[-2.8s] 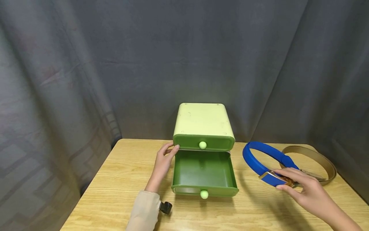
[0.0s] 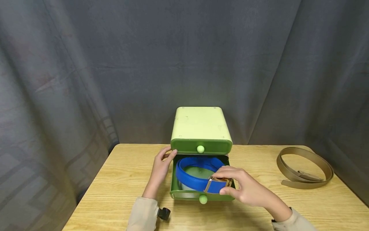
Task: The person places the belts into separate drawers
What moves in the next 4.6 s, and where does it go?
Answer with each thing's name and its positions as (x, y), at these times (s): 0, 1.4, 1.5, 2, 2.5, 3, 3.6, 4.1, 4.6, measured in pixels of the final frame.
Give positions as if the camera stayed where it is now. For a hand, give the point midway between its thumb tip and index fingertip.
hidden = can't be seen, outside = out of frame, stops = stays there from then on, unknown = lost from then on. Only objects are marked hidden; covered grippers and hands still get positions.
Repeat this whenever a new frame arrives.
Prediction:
green drawer with round knob: (203, 194) (203, 194) (203, 194) (203, 194) (203, 194) (203, 194) (203, 194) (203, 192) (201, 183)
right hand: (217, 187) (210, 187) (209, 186) (216, 174) (232, 177) (236, 185) (234, 190) (233, 188) (231, 182)

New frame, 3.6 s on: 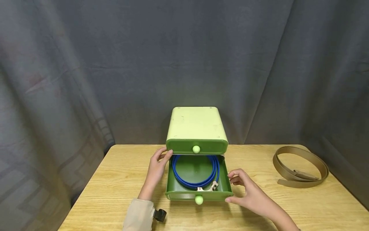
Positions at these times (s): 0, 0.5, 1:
green drawer with round knob: (199, 193) (199, 193) (197, 183)
right hand: (230, 190) (229, 188) (227, 182)

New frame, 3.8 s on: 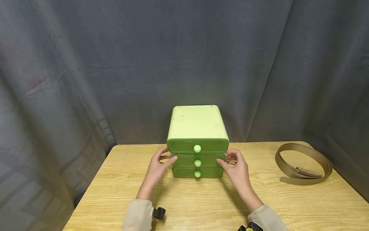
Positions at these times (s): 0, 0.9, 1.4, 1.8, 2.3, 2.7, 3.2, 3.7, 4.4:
right hand: (225, 159) (227, 163) (213, 176) (203, 178) (199, 176) stops

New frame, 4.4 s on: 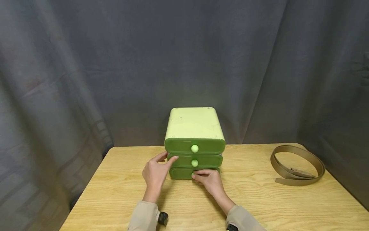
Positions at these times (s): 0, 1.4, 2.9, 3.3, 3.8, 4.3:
green drawer with round knob: (194, 174) (195, 181) (194, 197) (194, 203) stops
right hand: (195, 176) (195, 187) (195, 209) (194, 217) (200, 217) (237, 199)

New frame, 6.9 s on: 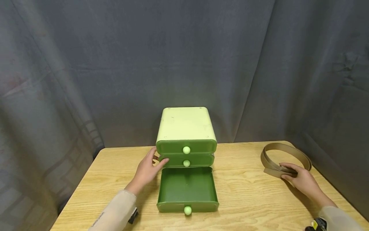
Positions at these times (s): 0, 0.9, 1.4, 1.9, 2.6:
tan woven belt: (286, 160) (284, 161) (278, 162) (270, 171) (253, 179)
right hand: (285, 173) (281, 172) (283, 170) (277, 174) (265, 180)

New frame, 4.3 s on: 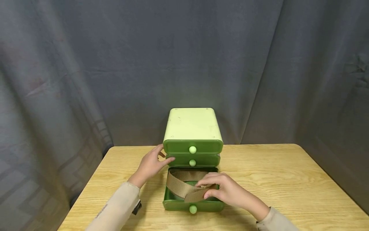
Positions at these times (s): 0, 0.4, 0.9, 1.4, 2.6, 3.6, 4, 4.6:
right hand: (201, 195) (202, 193) (201, 192) (201, 198) (218, 188) (223, 201) (222, 204) (221, 198)

